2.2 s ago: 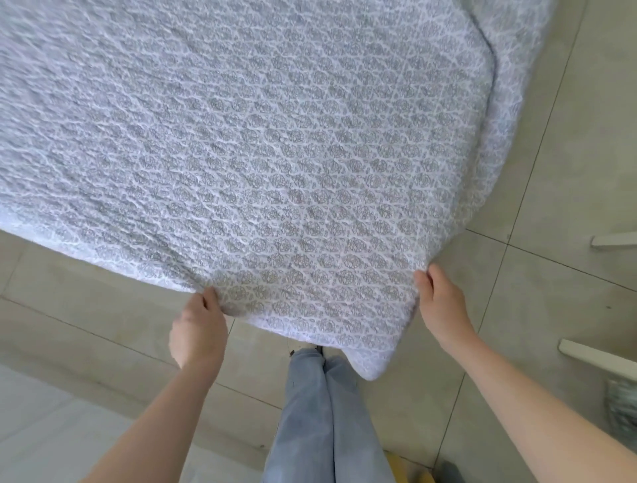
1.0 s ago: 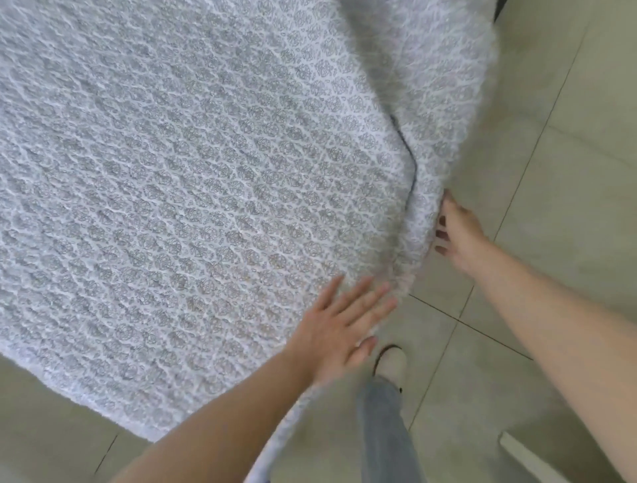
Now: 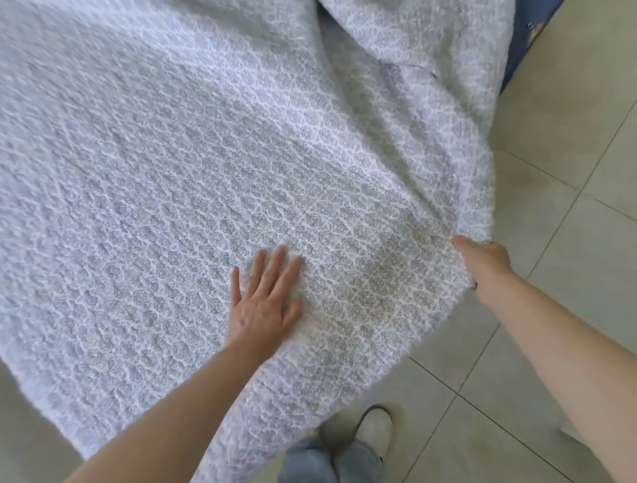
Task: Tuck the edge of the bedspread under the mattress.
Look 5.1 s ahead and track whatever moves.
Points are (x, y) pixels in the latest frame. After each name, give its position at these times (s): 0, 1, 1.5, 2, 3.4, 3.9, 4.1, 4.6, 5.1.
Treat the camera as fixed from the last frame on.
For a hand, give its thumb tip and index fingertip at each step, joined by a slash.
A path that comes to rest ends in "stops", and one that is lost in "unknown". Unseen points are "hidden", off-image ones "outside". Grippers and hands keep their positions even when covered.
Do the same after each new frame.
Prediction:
light grey quilted bedspread: (229, 204) (265, 150) (262, 130) (293, 116) (360, 118) (345, 87) (336, 76) (308, 35) (298, 45)
left hand: (298, 293)/(289, 254) (177, 124)/(150, 111) (379, 168)/(362, 135) (376, 170)/(359, 134) (375, 170)/(361, 135) (374, 173)/(361, 136) (377, 171)/(364, 136) (293, 114)/(279, 92) (227, 77)/(206, 54)
right hand: (456, 232)/(464, 235) (420, 227)/(435, 239) (495, 174)/(476, 171) (462, 138)/(451, 152) outside (464, 124)/(464, 140) (496, 131)/(498, 142) (406, 52)/(412, 44) (432, 48)/(429, 40)

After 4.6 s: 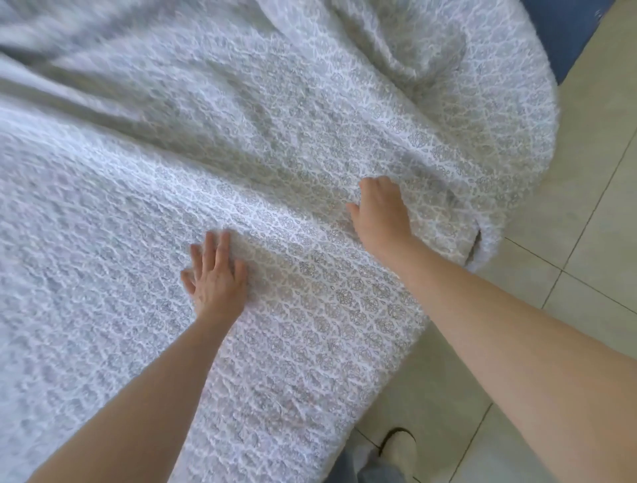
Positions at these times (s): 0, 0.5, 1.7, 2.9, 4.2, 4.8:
light grey quilted bedspread: (249, 184) (249, 168) (244, 165) (310, 164) (365, 138) (361, 96)
left hand: (238, 257)/(224, 230) (171, 205)/(148, 181) (368, 229)/(357, 193) (413, 209)/(373, 187) (415, 209)/(392, 178) (540, 140)/(515, 111)
right hand: (356, 200)/(363, 189) (387, 181)/(384, 171) (316, 115)/(306, 89) (502, 120)/(555, 104) (546, 134)/(554, 127) (573, 47)/(593, 5)

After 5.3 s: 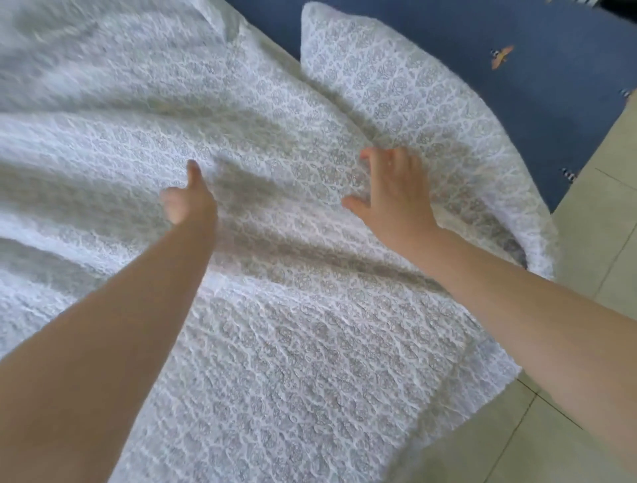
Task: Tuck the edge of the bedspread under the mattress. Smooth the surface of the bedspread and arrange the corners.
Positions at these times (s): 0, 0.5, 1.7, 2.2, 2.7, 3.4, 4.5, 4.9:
light grey quilted bedspread: (264, 239) (273, 208) (294, 234) (327, 219) (332, 219) (335, 203) (372, 196) (398, 193)
left hand: (190, 158)/(183, 189) (214, 117)/(199, 117) (370, 263)/(351, 231) (376, 260)/(356, 229) (377, 262)/(357, 230) (387, 250)/(353, 226) (422, 237)/(393, 211) (533, 253)/(521, 215)
right hand: (344, 196)/(369, 155) (367, 141)/(362, 135) (423, 214)/(431, 228) (625, 207)/outside (475, 141)/(460, 131) (633, 124)/outside (600, 233)/(625, 228) (535, 228)/(532, 240)

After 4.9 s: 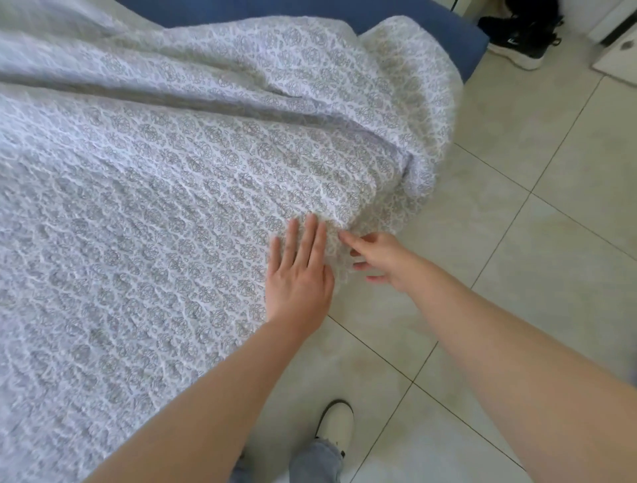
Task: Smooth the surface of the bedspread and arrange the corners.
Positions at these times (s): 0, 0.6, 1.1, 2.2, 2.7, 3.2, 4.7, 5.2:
light grey quilted bedspread: (179, 199) (183, 164) (174, 156) (245, 88) (255, 85) (264, 95) (263, 51) (345, 26)
left hand: (325, 261)/(316, 221) (337, 192)/(319, 155) (339, 199)/(320, 173) (335, 188)/(321, 150) (262, 122)/(237, 103) (395, 120)/(361, 96) outside/(306, 25) outside
right hand: (338, 233)/(346, 245) (351, 20)/(342, 26) (336, 95)/(342, 98) (395, 92)/(422, 64) (397, 104)/(423, 115) (449, 79)/(482, 98) (472, 111)/(440, 105) outside

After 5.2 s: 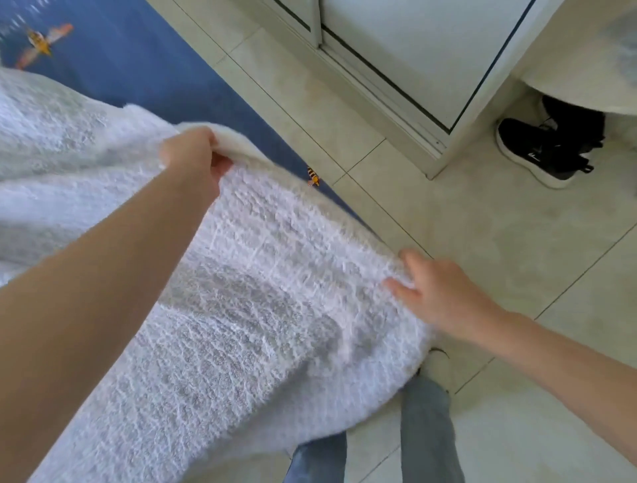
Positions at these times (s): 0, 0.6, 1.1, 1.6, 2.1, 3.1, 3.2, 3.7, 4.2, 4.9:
light grey quilted bedspread: (214, 279) (225, 226) (161, 267) (154, 291) (146, 302) (133, 279) (135, 273) (183, 235) (179, 228) (203, 228)
left hand: (214, 148)/(206, 137) (303, 147)/(306, 140) (233, 280)/(219, 265) (187, 344)/(155, 348) (166, 355)/(137, 350) (206, 276)/(173, 278) (209, 274)/(179, 280) (228, 250)/(198, 273) (231, 247)/(201, 269) (334, 287)/(337, 333)
right hand: (381, 281)/(406, 283) (412, 242)/(434, 246) (404, 232)/(416, 237) (294, 212)/(292, 179) (233, 286)/(202, 273) (220, 146)/(240, 134) (223, 151)/(228, 148) (261, 99)/(262, 95) (254, 88)/(273, 94) (350, 179)/(343, 189)

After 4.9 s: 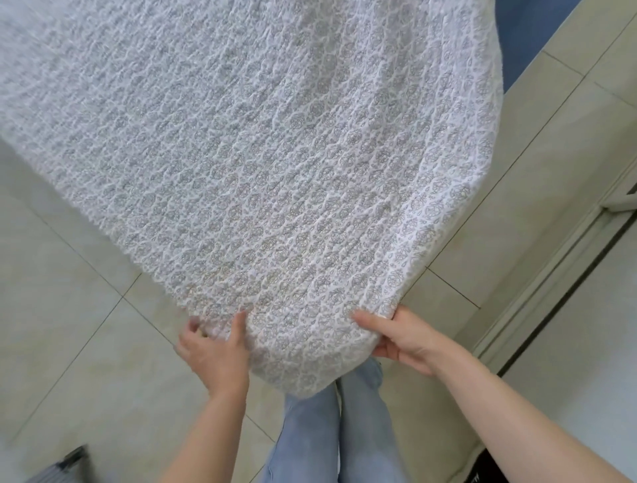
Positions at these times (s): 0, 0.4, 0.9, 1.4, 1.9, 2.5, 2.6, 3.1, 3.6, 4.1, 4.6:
light grey quilted bedspread: (279, 154) (281, 158) (273, 165) (268, 118) (268, 60) outside outside outside outside outside outside
left hand: (240, 313)/(200, 320) (217, 330)/(226, 355) (208, 363)/(218, 387) (259, 242)/(237, 214) (286, 85)/(268, 58) (330, 49)/(323, 11) (324, 26)/outside (334, 12)/outside (352, 7)/outside outside outside
right hand: (351, 320)/(347, 307) (363, 331)/(359, 335) (367, 351)/(363, 356) (430, 188)/(423, 189) (474, 167)/(465, 163) outside/(510, 15) outside outside/(515, 7) (552, 6)/(545, 14) outside/(591, 2) outside

